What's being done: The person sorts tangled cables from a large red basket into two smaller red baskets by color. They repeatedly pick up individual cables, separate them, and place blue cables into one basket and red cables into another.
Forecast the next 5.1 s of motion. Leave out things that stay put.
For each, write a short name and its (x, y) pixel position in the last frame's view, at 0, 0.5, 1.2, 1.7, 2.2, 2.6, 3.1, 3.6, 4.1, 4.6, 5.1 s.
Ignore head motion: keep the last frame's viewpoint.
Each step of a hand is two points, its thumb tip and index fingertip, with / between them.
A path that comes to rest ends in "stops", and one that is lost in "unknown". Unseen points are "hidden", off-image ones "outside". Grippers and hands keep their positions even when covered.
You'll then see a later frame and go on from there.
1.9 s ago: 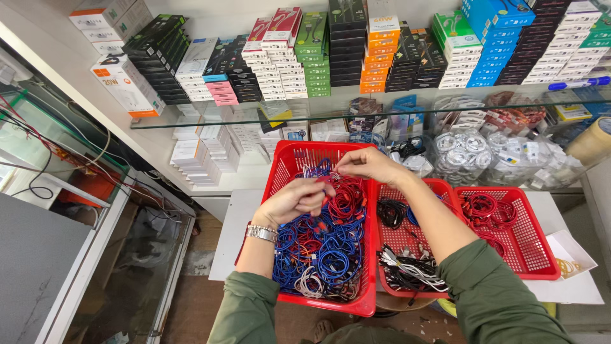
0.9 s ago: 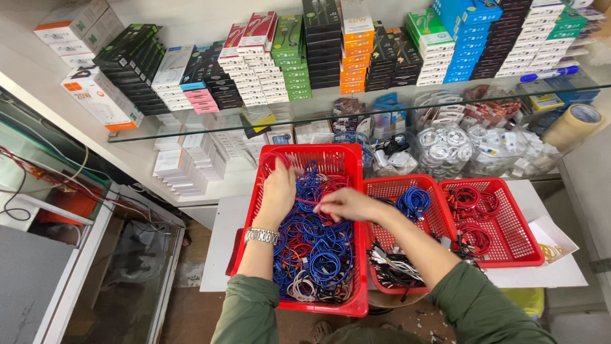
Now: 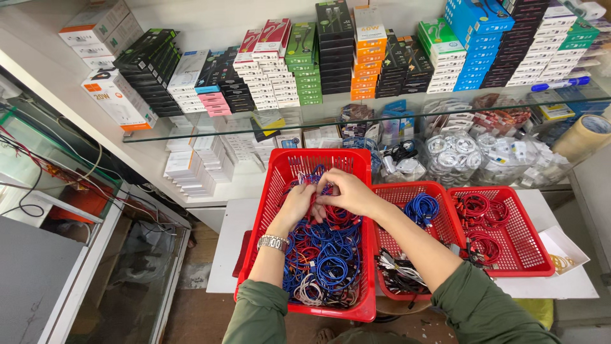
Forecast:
red charging cable: (318, 194) (330, 181) (343, 187) (354, 185) (390, 183) (476, 220) (485, 240) (475, 246) stops
blue charging cable: hidden hidden hidden hidden hidden hidden hidden hidden hidden (301, 215) (306, 169)
left hand: (312, 186)/(320, 197) (319, 185)/(325, 179) (331, 185)/(336, 183) (342, 181)/(346, 176) (378, 178)/(376, 172) (461, 216)/(456, 208) (463, 236)/(461, 237) (457, 201)/(455, 200) (331, 188)/(334, 188) (280, 205)/(286, 204) (300, 204)/(307, 210)
right hand: (319, 202)/(321, 191) (337, 176)/(335, 174) (358, 188)/(353, 181) (359, 186)/(353, 190) (395, 188)/(394, 171) (485, 222)/(479, 211) (486, 246)/(486, 238) (464, 195)/(461, 190) (356, 199)/(351, 197) (302, 219)/(306, 223) (311, 156)/(310, 163)

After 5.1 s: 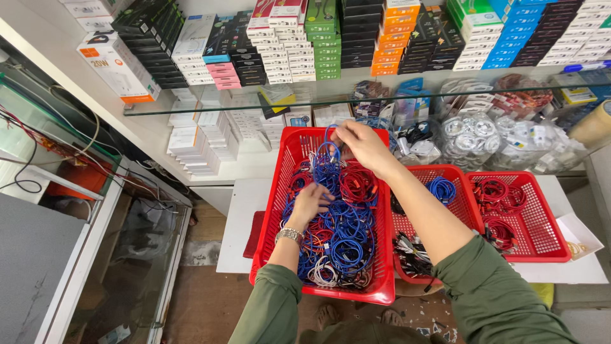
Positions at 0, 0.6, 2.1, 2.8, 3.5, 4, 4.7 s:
blue charging cable: (330, 148) (297, 151) (327, 186) (362, 116) (347, 158) (379, 135) (333, 149)
left hand: (321, 185)/(328, 191) (263, 144)/(275, 143) (320, 180)/(313, 179) (312, 196)/(320, 195) (330, 171)/(338, 168) (302, 168)/(304, 170) (246, 165)/(253, 166)
right hand: (339, 135)/(337, 141) (339, 144)/(338, 154) (326, 191)/(319, 186) (411, 79)/(400, 89) (381, 156)/(375, 154) (438, 112)/(438, 108) (409, 146)/(406, 155)

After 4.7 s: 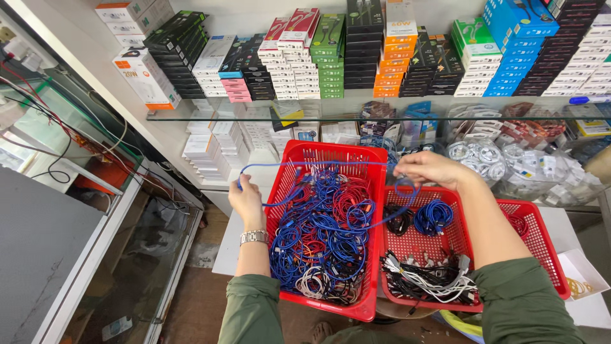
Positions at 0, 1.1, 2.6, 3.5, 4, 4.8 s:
blue charging cable: (325, 164) (317, 169) (314, 183) (330, 179) (313, 162) (280, 158)
left hand: (243, 173)/(250, 175) (304, 170)/(312, 169) (297, 159)/(306, 171) (327, 195)/(325, 199) (307, 180)/(300, 176) (294, 172)/(294, 178)
right hand: (396, 166)/(394, 175) (337, 169)/(333, 169) (337, 187)/(332, 191) (345, 159)/(343, 167) (334, 145)/(333, 162) (314, 210)/(317, 207)

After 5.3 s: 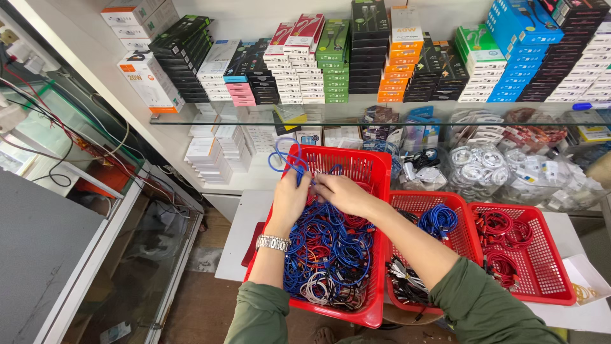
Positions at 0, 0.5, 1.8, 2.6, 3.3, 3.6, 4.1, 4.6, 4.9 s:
blue charging cable: (289, 160) (344, 177) (354, 196) (353, 202) (323, 180) (315, 164) (361, 184) (374, 197) (404, 213)
left hand: (310, 173)/(303, 179) (334, 193)/(327, 190) (343, 182)/(347, 195) (344, 213)/(331, 212) (308, 159)/(316, 169) (320, 158)/(323, 157) (352, 169)/(363, 181) (374, 191)/(373, 199) (410, 193)/(416, 204)
right hand: (318, 185)/(316, 182) (363, 185)/(381, 158) (374, 189)/(362, 209) (378, 208)/(373, 209) (386, 193)/(386, 195) (335, 259)/(329, 267) (389, 187)/(386, 189) (380, 206)/(385, 201) (411, 208)/(403, 195)

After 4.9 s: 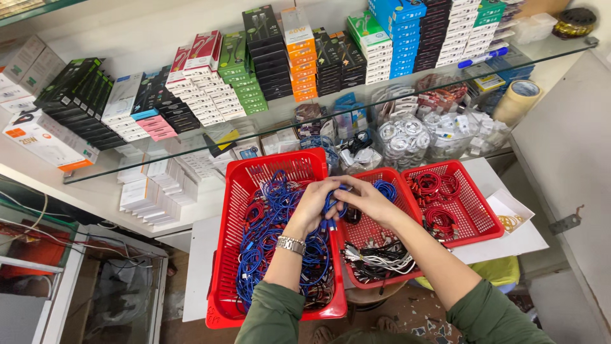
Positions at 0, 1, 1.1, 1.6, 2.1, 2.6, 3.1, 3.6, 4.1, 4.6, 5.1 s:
blue charging cable: (332, 201) (378, 181) (380, 181) (386, 177) (386, 182) (381, 185) (379, 192) stops
red multi-head charging cable: (255, 210) (255, 210) (255, 210) (255, 210) (255, 210) (255, 210) (255, 210) (259, 208) (272, 188) (286, 189) (334, 139)
left hand: (334, 180)/(343, 188) (376, 181)/(377, 177) (375, 181)/(376, 177) (382, 178)/(382, 173) (383, 185)/(368, 172) (376, 187)/(372, 176) (279, 210)/(281, 208) (256, 231)/(258, 230) (256, 189)/(261, 183) (275, 193)/(282, 189) (259, 227)/(256, 229)
right hand: (337, 193)/(330, 184) (383, 182)/(375, 177) (381, 182)/(375, 178) (388, 180)/(384, 174) (394, 179)/(391, 169) (387, 180)/(381, 171) (297, 195)/(295, 190) (269, 219)/(265, 217) (267, 180)/(262, 179) (284, 198)/(290, 191) (340, 147)/(338, 142)

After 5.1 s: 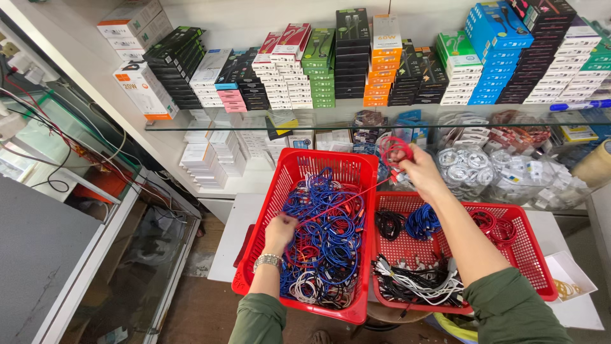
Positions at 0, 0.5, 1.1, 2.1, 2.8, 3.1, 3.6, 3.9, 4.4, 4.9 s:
red multi-head charging cable: (393, 153) (332, 172) (325, 180) (331, 177) (334, 152) (348, 152) (334, 197) (339, 203) (322, 182) (351, 151)
left hand: (295, 216)/(291, 216) (327, 174)/(329, 167) (326, 203)/(324, 206) (330, 196)/(323, 176) (306, 201)/(298, 206) (293, 184)/(289, 199) (320, 190)/(324, 196) (349, 217)/(341, 214) (314, 183)/(318, 185) (290, 203)/(288, 200)
right hand: (400, 162)/(399, 156) (351, 179)/(348, 173) (339, 170)/(338, 168) (337, 167)/(332, 171) (369, 127)/(370, 131) (393, 137)/(392, 142) (341, 183)/(335, 186) (340, 174)/(345, 176) (327, 184)/(323, 167) (400, 123)/(397, 132)

